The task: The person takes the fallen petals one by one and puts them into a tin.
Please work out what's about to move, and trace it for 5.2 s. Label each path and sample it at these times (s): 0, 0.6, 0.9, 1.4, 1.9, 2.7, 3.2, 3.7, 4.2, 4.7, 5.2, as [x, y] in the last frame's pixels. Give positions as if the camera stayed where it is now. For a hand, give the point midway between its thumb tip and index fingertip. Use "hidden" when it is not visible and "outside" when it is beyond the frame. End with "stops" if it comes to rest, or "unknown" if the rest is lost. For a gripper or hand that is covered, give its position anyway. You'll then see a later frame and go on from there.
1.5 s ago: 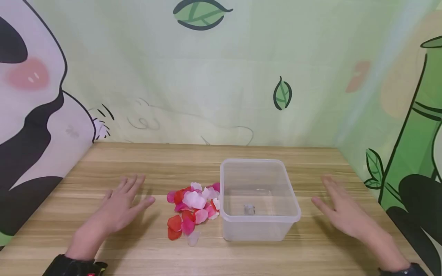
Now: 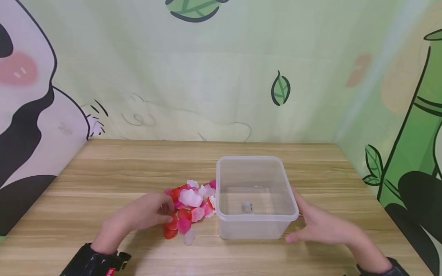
orange-red petal: [171, 222] [172, 221] [171, 220] [174, 217] [178, 207] [201, 189] [217, 187] [227, 195] [231, 207] stops
left hand: [175, 211] [176, 211] [176, 209] [177, 205] [179, 199] [199, 184] [212, 182] [222, 189] [223, 192] [212, 186] [198, 200]
right hand: [275, 201] [268, 199] stops

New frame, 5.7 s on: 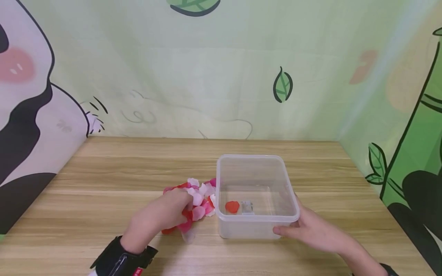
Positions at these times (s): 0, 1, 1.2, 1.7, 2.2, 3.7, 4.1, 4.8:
bright pink petal: [185, 225] [184, 220] [186, 216] [190, 209] [197, 200] [216, 188] [223, 192] [251, 229]
left hand: [190, 213] [189, 208] [190, 206] [193, 199] [198, 190] [210, 182] [216, 186] [220, 183]

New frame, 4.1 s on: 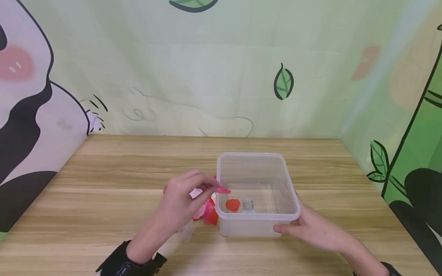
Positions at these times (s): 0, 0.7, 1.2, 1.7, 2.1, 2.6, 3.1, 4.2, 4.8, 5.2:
bright pink petal: [223, 190] [251, 228] stops
orange-red petal: [213, 219] [213, 219] [213, 219] [213, 219] [213, 219] [212, 219] [209, 205] [211, 177] [225, 190] [232, 228]
left hand: [216, 185] [220, 181] [214, 183] [211, 197] [214, 209] [213, 209] [206, 195] [204, 175] [218, 183] [214, 178]

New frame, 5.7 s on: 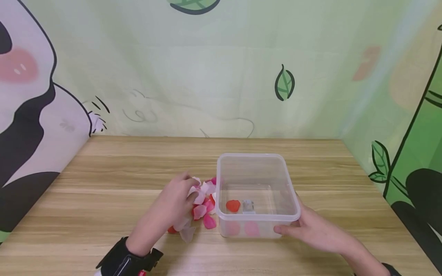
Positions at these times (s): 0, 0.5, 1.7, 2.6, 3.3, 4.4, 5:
white petal: [192, 192] [192, 192] [193, 200] [192, 198] [203, 186] hidden hidden
left hand: [199, 186] [195, 192] [194, 198] [194, 191] [203, 181] [223, 187] [204, 202]

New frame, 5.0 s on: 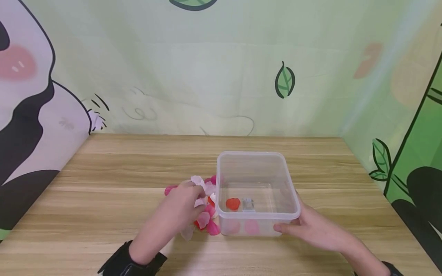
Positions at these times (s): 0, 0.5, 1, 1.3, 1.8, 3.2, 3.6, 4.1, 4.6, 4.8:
light pink petal: [203, 219] [203, 219] [203, 223] [202, 223] [202, 218] [211, 180] [228, 193] [226, 208] stops
left hand: [204, 200] [205, 214] [206, 216] [205, 214] [200, 210] [208, 177] [221, 189] [212, 182] [204, 203] [206, 211]

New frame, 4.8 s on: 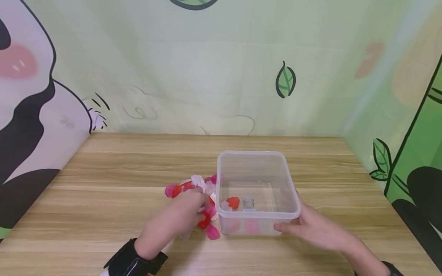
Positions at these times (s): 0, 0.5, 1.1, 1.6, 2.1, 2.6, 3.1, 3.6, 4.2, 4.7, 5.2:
deep red petal: [204, 221] [204, 222] [203, 226] [194, 217] [199, 195] [224, 188] [226, 201] [229, 211] stops
left hand: [207, 210] [206, 215] [205, 217] [194, 208] [199, 191] [219, 186] [226, 189] [208, 183] [183, 211] [187, 213] [184, 208]

